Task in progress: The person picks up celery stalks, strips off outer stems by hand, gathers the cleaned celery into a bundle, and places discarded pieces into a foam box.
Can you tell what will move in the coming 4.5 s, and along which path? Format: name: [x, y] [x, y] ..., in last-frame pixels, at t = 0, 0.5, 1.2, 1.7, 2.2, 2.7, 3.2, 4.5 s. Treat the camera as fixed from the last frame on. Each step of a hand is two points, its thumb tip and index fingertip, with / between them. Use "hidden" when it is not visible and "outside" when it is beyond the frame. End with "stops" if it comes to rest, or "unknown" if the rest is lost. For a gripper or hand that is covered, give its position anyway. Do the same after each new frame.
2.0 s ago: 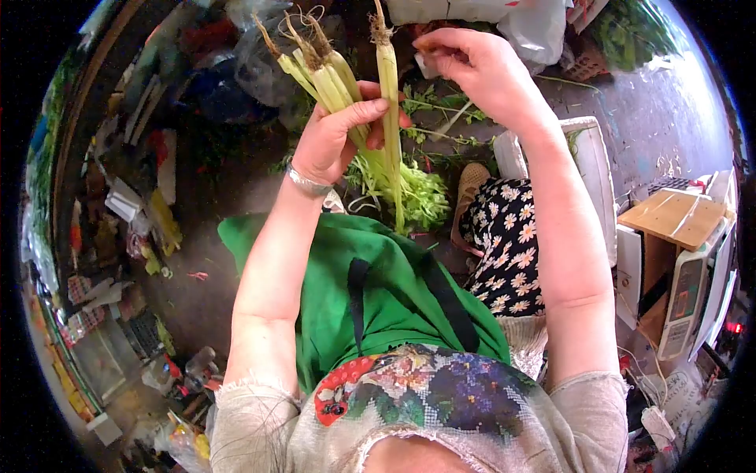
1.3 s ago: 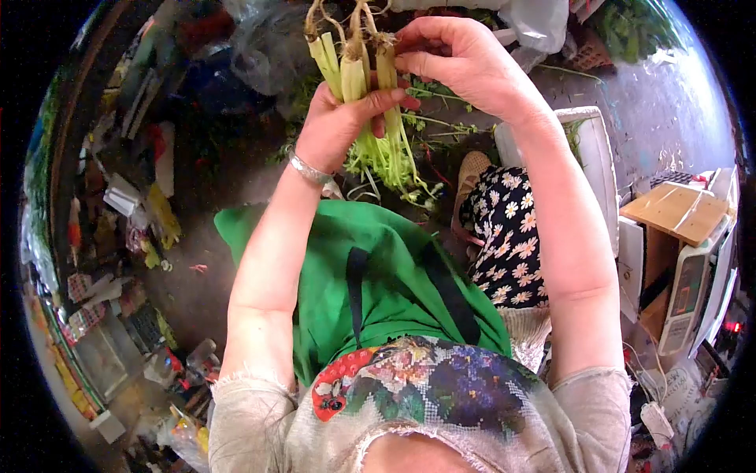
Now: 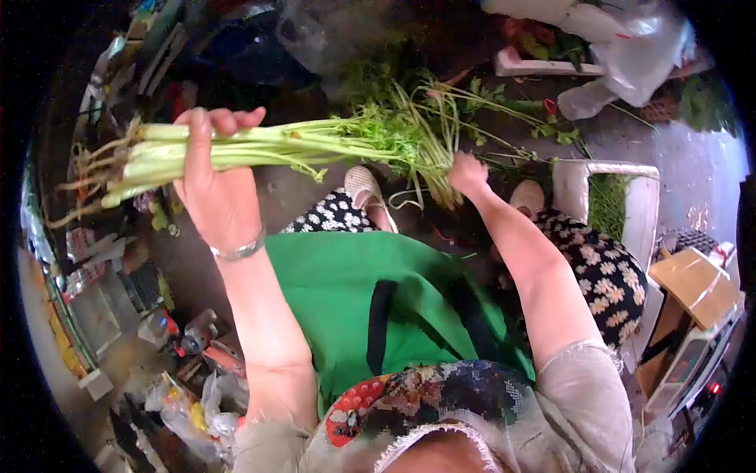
large celery bundle with roots: [236, 148] [230, 164] [353, 149] [449, 171] [475, 159] [453, 149] [469, 154] [435, 160]
small bunch of leafy celery: [435, 166] [431, 158] [485, 147] [523, 187] [554, 136] [635, 194] [632, 167] [668, 152]
thin loose celery stem: hidden hidden hidden hidden hidden hidden [537, 169] [604, 198]
left hand: [199, 116]/[206, 115] [207, 125]/[215, 120] [404, 133]/[403, 108] [502, 192]/[506, 163] [537, 161]/[524, 131] [511, 128]/[500, 113] [525, 152]/[518, 132] [486, 139]/[483, 132]
right hand: [455, 170]/[458, 161] [450, 187]/[457, 181] [545, 175]/[545, 159] [549, 225]/[524, 173] [526, 167]/[523, 104] [663, 107]/[653, 82] [606, 108]/[602, 88] [653, 102]/[654, 62]

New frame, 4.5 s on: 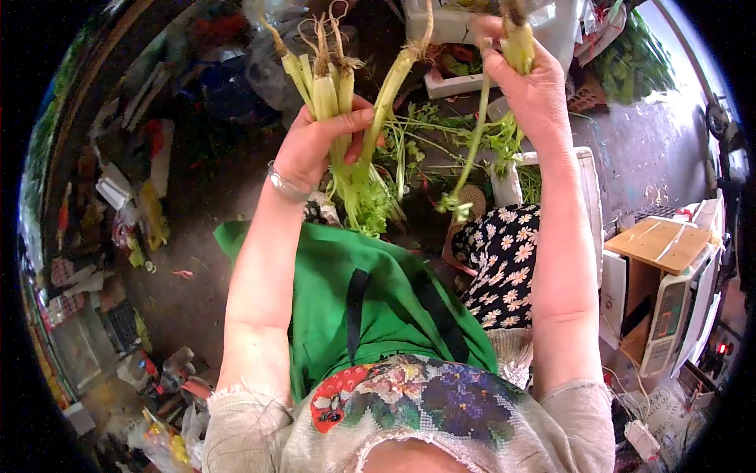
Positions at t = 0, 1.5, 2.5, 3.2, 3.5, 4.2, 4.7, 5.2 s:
large celery bundle with roots: [340, 132] [385, 122] [382, 141] [366, 128] [383, 158] [387, 147] [390, 162] [351, 104]
small bunch of leafy celery: [515, 83] [448, 93] [463, 95] [485, 94] [444, 107] [471, 89] [483, 78] [485, 101]
left hand: [369, 112]/[372, 112] [401, 125]/[400, 101] [411, 132]/[408, 115] [395, 115]/[390, 103] [405, 127]/[405, 102] [403, 118]/[393, 103] [379, 123]/[386, 107] [366, 88]/[370, 67]
right hand: [487, 54]/[486, 28] [417, 112]/[416, 89] [440, 103]/[437, 98] [437, 84]/[432, 63] [422, 117]/[422, 91] [441, 81]/[438, 59] [452, 58]/[451, 62] [444, 83]/[429, 61]

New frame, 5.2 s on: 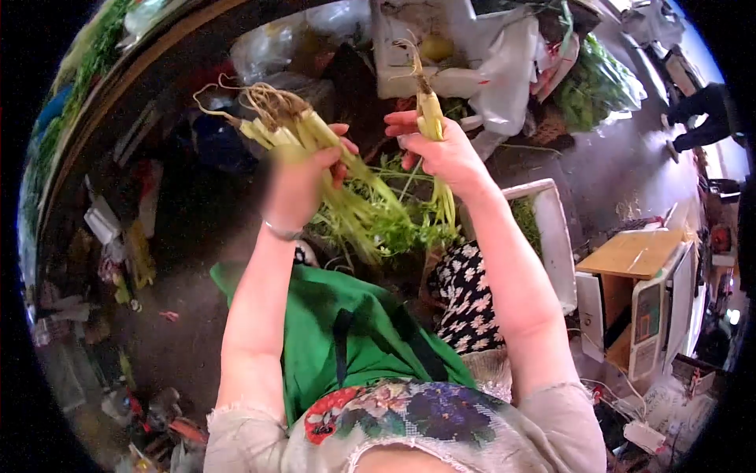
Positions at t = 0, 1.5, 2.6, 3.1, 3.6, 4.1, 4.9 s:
large celery bundle with roots: [328, 163] [337, 170] [347, 175] [324, 179] [322, 177] [328, 179] [346, 172]
small bunch of leafy celery: [437, 154] [389, 164] [399, 151] [423, 141] [390, 167] [398, 172] [389, 142]
left hand: [340, 150]/[343, 131] [371, 153]/[362, 146] [373, 166]/[368, 153] [341, 155]/[340, 142] [338, 146]/[334, 138] [348, 153]/[352, 142] [364, 159]/[362, 145]
right hand: [402, 142]/[391, 123] [369, 173]/[374, 150] [381, 159]/[384, 144] [409, 148]/[406, 130] [360, 178]/[361, 175] [360, 174]/[359, 179] [381, 156]/[387, 143]

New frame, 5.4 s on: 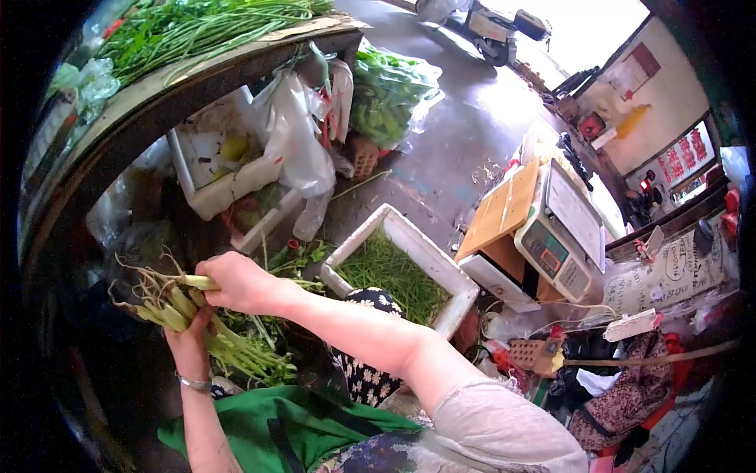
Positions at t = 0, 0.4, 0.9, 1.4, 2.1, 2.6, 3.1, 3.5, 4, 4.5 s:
large celery bundle with roots: [203, 325] [202, 327] [198, 336] [195, 337] [195, 329] [190, 330] [186, 334] [180, 335] [186, 331] [177, 334]
small bunch of leafy celery: [213, 284] [207, 286] [233, 248] [240, 250] [256, 249] [245, 270] [231, 313] [242, 267] [223, 287] [218, 265]
left hand: [203, 305]/[195, 298] [205, 311]/[194, 293] [206, 322]/[202, 307] [197, 315]/[193, 305] [209, 313]/[203, 296] [194, 311]/[189, 301] [189, 311]/[183, 296] [176, 309]/[169, 300] [187, 305]/[184, 301] [178, 310]/[171, 301]
right hand: [210, 295]/[209, 280] [213, 287]/[215, 285] [218, 264]/[217, 258] [221, 264]/[215, 252] [205, 239]/[211, 240] [205, 226]/[189, 239] [184, 288]/[180, 292] [199, 274]/[195, 269] [201, 304]/[197, 294] [202, 290]/[198, 280]

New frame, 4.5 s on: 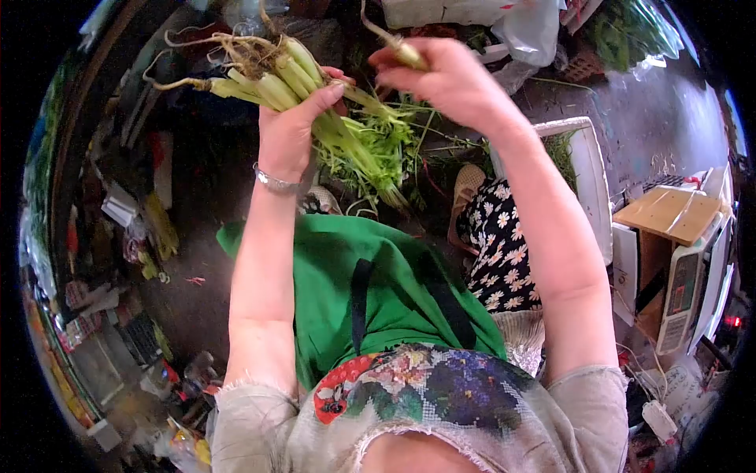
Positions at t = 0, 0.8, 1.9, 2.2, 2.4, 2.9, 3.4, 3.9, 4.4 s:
large celery bundle with roots: [319, 116] [303, 115] [337, 118] [316, 118] [324, 114] [323, 111] [287, 121] [206, 139] [202, 164]
small bunch of leafy celery: [416, 61] [423, 87] [409, 112] [395, 97] [393, 96] [401, 108] [433, 74] [424, 97] [424, 97]
left hand: [338, 86]/[332, 72] [299, 77]/[297, 69] [367, 96]/[361, 82] [314, 77]/[318, 70] [325, 80]/[329, 73] [342, 82]/[333, 73] [296, 79]/[287, 73] [211, 104]/[198, 105] [191, 144]/[186, 141]
right hand: [387, 76]/[383, 65] [388, 93]/[392, 93] [379, 127]/[357, 87] [424, 45]/[414, 40] [375, 79]/[366, 77] [379, 93]/[377, 98] [438, 69]/[435, 57] [380, 137]/[383, 140] [388, 204]/[398, 183]

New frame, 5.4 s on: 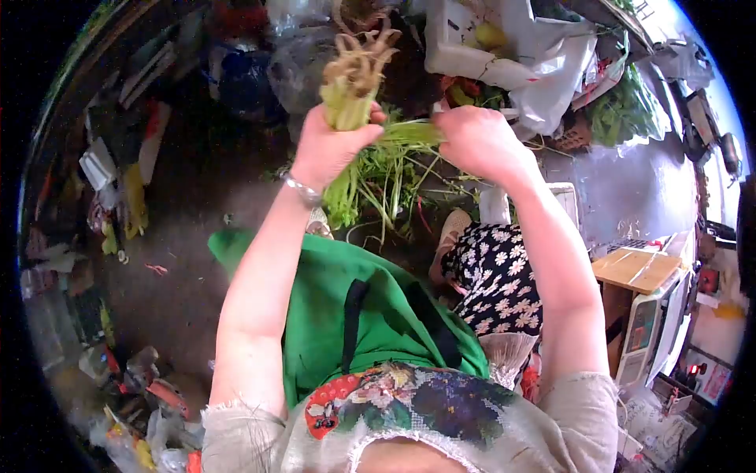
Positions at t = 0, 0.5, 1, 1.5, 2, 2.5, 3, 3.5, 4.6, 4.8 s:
large celery bundle with roots: [347, 132] [394, 142] [400, 139] [389, 139] [401, 143] [385, 139] [354, 128] [388, 128] [399, 136] [396, 126]
small bunch of leafy celery: [413, 134] [456, 128] [452, 104] [511, 129] [511, 128] [515, 136] [529, 138] [504, 139] [526, 131] [512, 140]
left hand: [381, 128]/[377, 108] [431, 151]/[425, 130] [430, 127]/[424, 113] [421, 113]/[415, 107] [430, 129]/[432, 118] [414, 126]/[413, 117] [384, 112]/[380, 102] [427, 127]/[419, 106] [427, 134]/[420, 115] [427, 122]/[417, 100]
right hand: [454, 140]/[453, 130] [469, 143]/[442, 116] [416, 102]/[434, 90] [513, 82]/[513, 70] [479, 90]/[478, 83] [499, 83]/[491, 73] [520, 79]/[524, 85] [465, 102]/[469, 93] [488, 102]/[494, 86] [491, 97]/[464, 82]

